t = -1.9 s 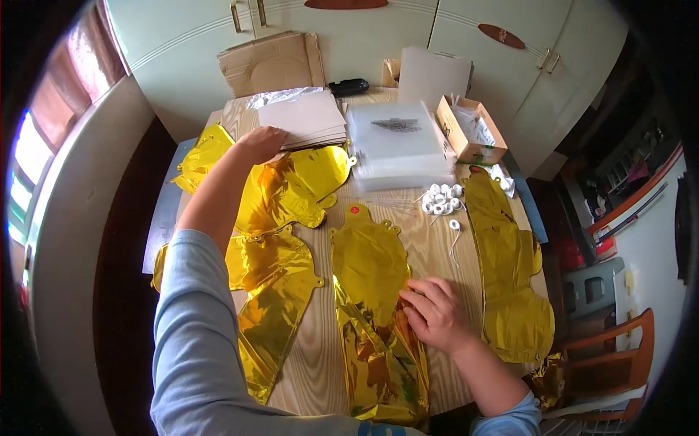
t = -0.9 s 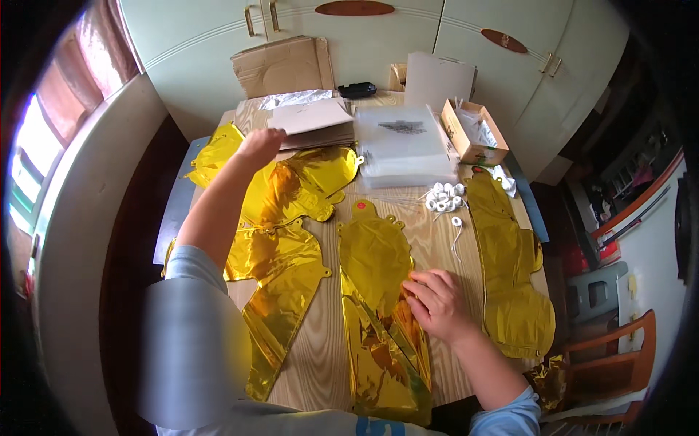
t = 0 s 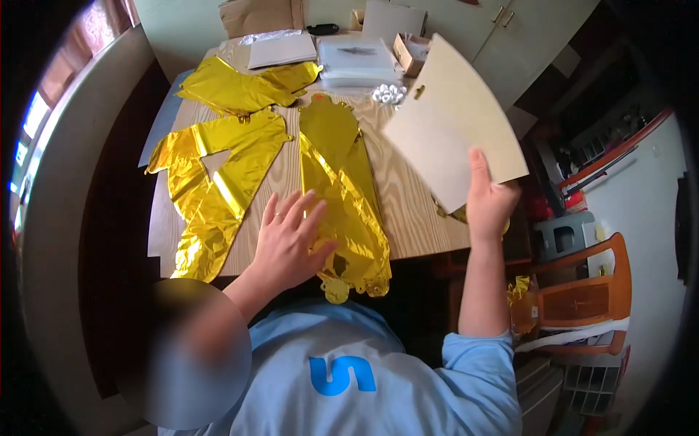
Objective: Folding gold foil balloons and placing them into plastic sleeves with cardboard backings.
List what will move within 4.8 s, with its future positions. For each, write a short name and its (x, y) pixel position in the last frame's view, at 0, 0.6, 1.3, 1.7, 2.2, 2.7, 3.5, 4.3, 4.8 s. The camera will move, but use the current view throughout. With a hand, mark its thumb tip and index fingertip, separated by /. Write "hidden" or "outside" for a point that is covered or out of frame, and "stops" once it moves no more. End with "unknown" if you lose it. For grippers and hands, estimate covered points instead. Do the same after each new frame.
cardboard backing card printed FALL: (453, 123) (345, 206) (353, 211) (354, 217) (349, 215) (358, 225) (344, 227) (343, 230) (327, 226)
long folded gold foil balloon bundle: (341, 191) (341, 191) (353, 232) (353, 236) (350, 212) (352, 207) (341, 213) (342, 232) (336, 220)
left hand: (334, 241)/(329, 201) (299, 282)/(304, 263) (307, 267)/(319, 246) (313, 269)/(321, 254) (321, 258)/(314, 254) (302, 275)/(296, 251) (320, 291)/(335, 273) (295, 260)/(303, 246) (297, 280)/(309, 259)
right hand: (466, 150)/(466, 148) (394, 249)/(367, 212) (387, 276)/(382, 267) (394, 264)/(387, 252) (383, 242)/(400, 227) (381, 260)/(381, 250) (377, 255)/(360, 262) (379, 270)/(365, 254) (357, 276)/(350, 267)

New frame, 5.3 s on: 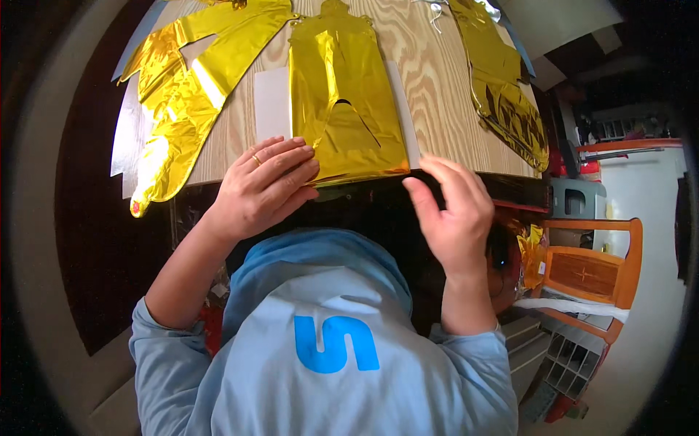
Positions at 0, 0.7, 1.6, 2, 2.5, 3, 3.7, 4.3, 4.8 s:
cardboard backing card printed FALL: (335, 122) (334, 118) (345, 54) (339, 88) (344, 92) (344, 92) (344, 92) (344, 92) (342, 110)
long folded gold foil balloon bundle: (343, 104) (339, 98) (346, 52) (345, 62) (350, 62) (349, 67) (348, 61) (350, 71) (347, 82)
left hand: (309, 190)/(315, 166) (305, 186)/(314, 164) (280, 72)/(298, 47) (296, 145)/(314, 124) (285, 155)/(313, 133) (366, 112)/(391, 79) (364, 116)/(372, 74) (367, 172)/(362, 106) (346, 180)/(358, 128)
right hand: (402, 185)/(418, 166) (373, 177)/(370, 149) (424, 78)/(427, 56) (399, 136)/(392, 115) (335, 177)/(325, 131) (333, 179)/(309, 141) (327, 176)/(311, 139) (413, 97)/(421, 113) (403, 103)/(408, 112)

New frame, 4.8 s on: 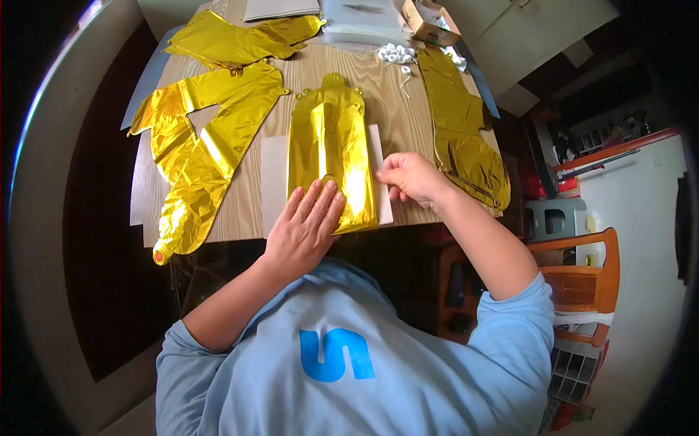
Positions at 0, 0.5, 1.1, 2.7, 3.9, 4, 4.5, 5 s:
cardboard backing card printed FALL: (327, 180) (401, 150) (338, 196) stops
left hand: (332, 236)/(340, 195) (312, 222)/(322, 183) (337, 237)/(336, 186) (283, 196)/(299, 181) (296, 202)/(302, 183) (296, 201)/(301, 183) (299, 192)/(301, 175) (301, 193)/(309, 171)
right hand: (376, 167)/(380, 175) (438, 154)/(440, 161) (347, 231)/(357, 184) (322, 234)/(317, 212) (312, 253)/(301, 218) (309, 260)/(301, 223) (322, 241)/(307, 214) (310, 253)/(303, 217)

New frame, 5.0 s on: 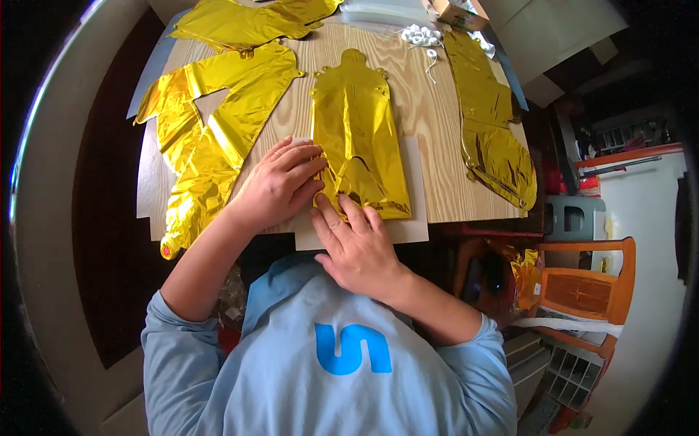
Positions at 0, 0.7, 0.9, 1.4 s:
left hand: (316, 184)/(325, 161) (315, 186)/(322, 159) (316, 186)/(322, 160) (353, 197)/(346, 145)
right hand: (324, 250)/(318, 212) (315, 202)/(338, 148) (331, 197)/(358, 145) (338, 192)/(365, 144)

